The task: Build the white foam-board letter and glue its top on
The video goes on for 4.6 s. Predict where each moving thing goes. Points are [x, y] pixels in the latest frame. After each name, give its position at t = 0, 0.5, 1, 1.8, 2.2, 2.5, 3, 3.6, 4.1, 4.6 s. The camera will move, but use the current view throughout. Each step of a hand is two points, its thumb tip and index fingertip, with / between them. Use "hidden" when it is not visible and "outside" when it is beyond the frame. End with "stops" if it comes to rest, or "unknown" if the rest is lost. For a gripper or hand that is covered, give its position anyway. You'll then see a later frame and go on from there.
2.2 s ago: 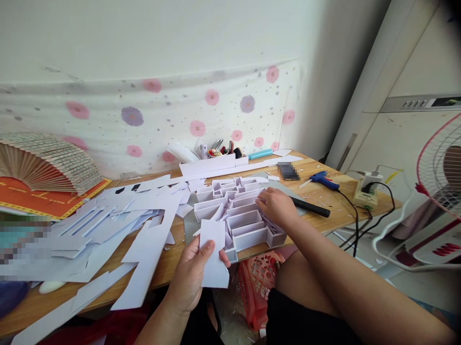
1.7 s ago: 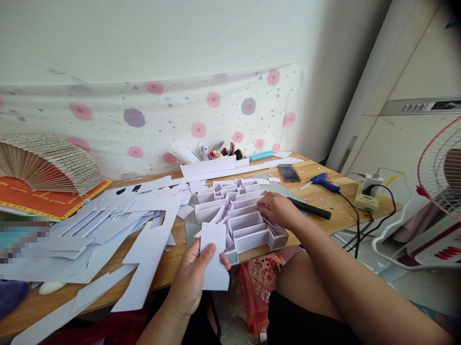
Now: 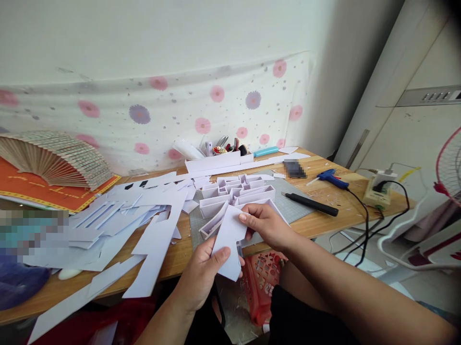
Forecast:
black utility knife: [313, 203] [313, 203] [297, 195] [260, 224] [251, 233] [250, 244] [293, 197] [318, 212] stops
wide white foam-board piece: [230, 241] [230, 206] [224, 199] [224, 207] [211, 194] [187, 176] [203, 220] [227, 227] [222, 231] [191, 205]
left hand: [231, 249]/[236, 250] [223, 198]/[219, 203] [210, 185]/[208, 199] [213, 194]/[210, 208] [201, 185]/[199, 203] [163, 165]/[169, 181] [188, 195]/[186, 210] [215, 199]/[222, 208] [209, 198]/[216, 206] [189, 179]/[188, 187]
right hand: [237, 216]/[241, 227] [266, 179]/[262, 180] [300, 197]/[301, 197] [240, 209]/[239, 224] [236, 218]/[239, 233] [236, 227]/[239, 240] [296, 200]/[297, 199] [229, 201]/[231, 217] [222, 203]/[218, 217] [261, 174]/[260, 178]

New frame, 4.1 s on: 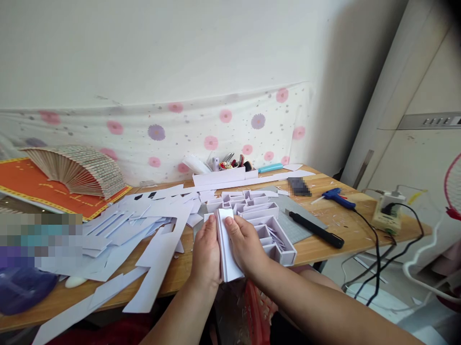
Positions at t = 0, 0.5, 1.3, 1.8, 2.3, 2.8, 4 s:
wide white foam-board piece: [225, 245] [199, 217] [205, 223] [211, 220] [199, 236] [199, 268] [222, 229]
short white foam-board offcut: hidden [266, 197] [245, 215] hidden hidden hidden hidden
left hand: [215, 212]/[222, 219] [198, 193]/[196, 200] [202, 202]/[201, 209] [216, 201]/[216, 206] [208, 213]/[204, 223] [211, 241]/[211, 250] [235, 205]/[229, 212]
right hand: [227, 217]/[222, 231] [265, 191]/[264, 194] [251, 221]/[249, 226] [269, 218]/[264, 220] [253, 203]/[248, 209] [239, 213]/[237, 220] [246, 206]/[240, 204]

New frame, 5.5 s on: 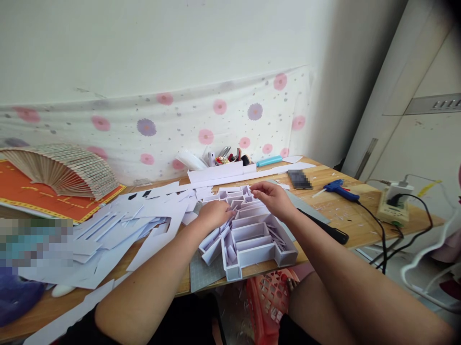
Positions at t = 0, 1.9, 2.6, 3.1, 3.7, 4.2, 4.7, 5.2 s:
large notched foam-board sheet: [158, 240] [106, 198] [103, 233] stops
left hand: [234, 213]/[227, 218] [135, 179]/[137, 165] [171, 239]/[165, 232] [151, 238]/[154, 236] [154, 249]/[150, 254] [166, 245]/[175, 242] [169, 236]/[170, 238] [210, 197]/[217, 198]
right hand: [252, 192]/[250, 191] [251, 199]/[251, 198] [246, 203]/[246, 202] [249, 205]/[247, 204] [249, 206]/[247, 205] [249, 206]/[247, 205] stops

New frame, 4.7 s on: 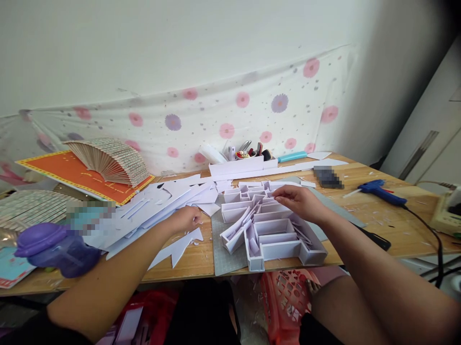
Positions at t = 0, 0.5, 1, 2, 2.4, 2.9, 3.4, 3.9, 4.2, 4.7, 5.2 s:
long foam-board strip with barbed end: [176, 249] [176, 249] [176, 249] [181, 250] [146, 253] [148, 236] [165, 229] [140, 243] stops
left hand: [194, 222]/[195, 224] [232, 189]/[238, 190] [208, 208]/[209, 208] [192, 248]/[187, 239] [175, 229]/[173, 227] [196, 230]/[194, 232] [185, 212]/[183, 213] [174, 235]/[177, 235] [186, 233]/[190, 234] [199, 234]/[205, 235] [197, 244]/[205, 235]
right hand: [275, 198]/[272, 198] [276, 196]/[272, 197] [278, 198]/[275, 196] [279, 201]/[274, 200] [278, 203]/[273, 202] [277, 206]/[272, 205] [278, 207]/[272, 206] [279, 207]/[274, 207] [276, 209]/[270, 208] [280, 208]/[275, 207] [280, 209]/[274, 208]

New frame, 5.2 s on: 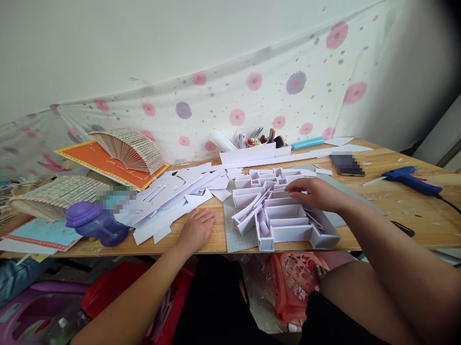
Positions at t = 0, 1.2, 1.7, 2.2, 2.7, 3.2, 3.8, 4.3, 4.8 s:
long foam-board strip with barbed end: [161, 221] [161, 221] hidden hidden hidden [170, 213] [165, 211] [214, 207] [245, 243]
left hand: [210, 225]/[217, 218] [211, 212]/[209, 216] [221, 180]/[219, 186] [250, 177]/[246, 177] [237, 169]/[234, 172] [169, 215]/[168, 211] [156, 217]/[158, 213] [205, 222]/[202, 225] [238, 271]/[246, 251]
right hand: [291, 194]/[285, 194] [290, 194]/[285, 194] [293, 189]/[288, 189] [301, 188]/[295, 188] [298, 188]/[291, 188] [288, 193]/[281, 191] [277, 198]/[272, 197] [265, 185]/[259, 178] [269, 180]/[269, 189]

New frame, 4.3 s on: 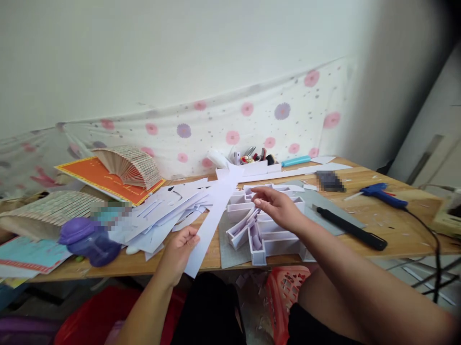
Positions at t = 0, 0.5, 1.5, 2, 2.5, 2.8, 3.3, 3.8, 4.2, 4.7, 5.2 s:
long foam-board strip with barbed end: [210, 220] [238, 254] [240, 240] [215, 225] [224, 232] [235, 238] [233, 243] [208, 244] [213, 267] [209, 271] [217, 260]
angular white foam-board offcut: hidden hidden hidden hidden hidden hidden hidden [240, 225] [224, 263] [215, 277] [223, 257]
left hand: [202, 235]/[198, 239] [231, 283]/[240, 265] [226, 262]/[224, 241] [218, 250]/[210, 237] [217, 256]/[211, 239] [220, 259]/[218, 242] [220, 259]/[219, 242] [213, 237]/[216, 234] [219, 257]/[225, 274] [208, 269]/[218, 286] [226, 250]/[229, 256]
right hand: [256, 200]/[251, 194] [259, 196]/[260, 204] [260, 192]/[265, 207] [261, 197]/[263, 203] [253, 209]/[252, 214] [248, 202]/[256, 217] [257, 208]/[257, 223] [244, 215]/[252, 219] [222, 273]/[232, 277] [215, 297]/[223, 292] [273, 230]/[266, 232]

